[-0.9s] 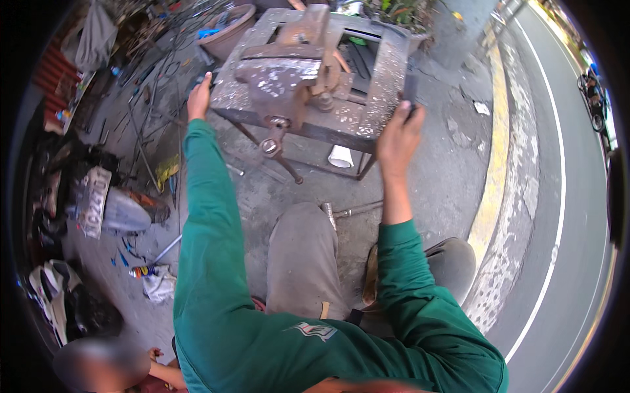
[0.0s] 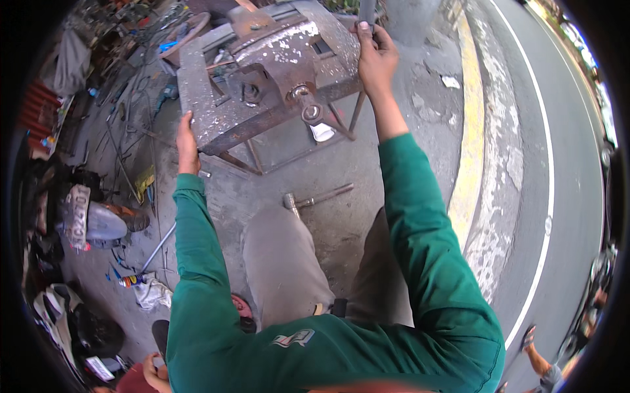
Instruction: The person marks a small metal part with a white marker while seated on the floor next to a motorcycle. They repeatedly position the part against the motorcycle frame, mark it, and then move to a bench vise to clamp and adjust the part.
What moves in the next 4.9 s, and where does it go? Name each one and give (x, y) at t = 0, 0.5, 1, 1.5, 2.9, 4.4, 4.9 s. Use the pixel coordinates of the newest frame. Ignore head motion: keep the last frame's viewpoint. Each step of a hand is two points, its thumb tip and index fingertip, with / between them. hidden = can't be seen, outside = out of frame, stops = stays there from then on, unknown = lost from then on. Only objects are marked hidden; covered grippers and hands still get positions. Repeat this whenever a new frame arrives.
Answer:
flat dark metal strip: (366, 14) outside (280, 11) outside hidden hidden hidden
small metal bracket: hidden hidden hidden (264, 198) (296, 18) (294, 19) (284, 16)
vise handle rod: (333, 124) (333, 124) (333, 124) (333, 124) (297, 147) (265, 153) (253, 146)
left hand: (187, 113)/(195, 113) (193, 117)/(182, 125) (258, 205)/(264, 196) (259, 199)/(259, 197) (293, 13)/(281, 9) (290, 17)/(281, 13) (136, 167)/(165, 152)
right hand: (359, 28)/(356, 29) (281, 17)/(291, 13) (299, 5)/outside outside (271, 171)/(282, 160) (243, 165)/(233, 166) (234, 148)/(216, 158)

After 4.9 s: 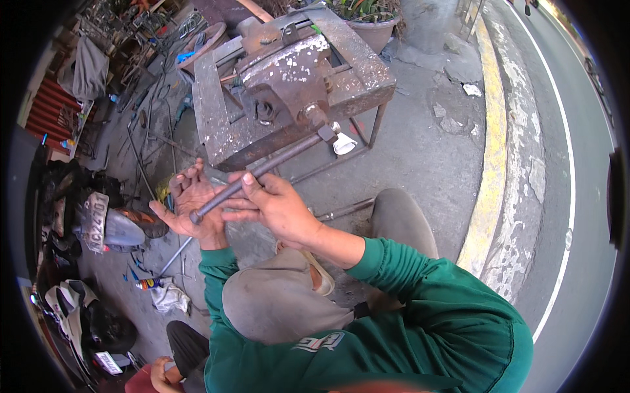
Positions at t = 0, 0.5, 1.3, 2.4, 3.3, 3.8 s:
steel hammer: (333, 214) (326, 216) (428, 168) (436, 96) outside outside
vise handle rod: (261, 173) (254, 158) (301, 142) (298, 147) (285, 150) (281, 143)
left hand: (149, 186)/(177, 173) (140, 184)/(153, 205) (174, 130)/(217, 151) (169, 110)/(240, 115) (162, 110)/(219, 122) (159, 114)/(212, 126)
right hand: (245, 170)/(229, 178) (340, 213)/(342, 201) (425, 187)/(422, 200) (421, 125)/(422, 116) (312, 26)/(337, 24) outside

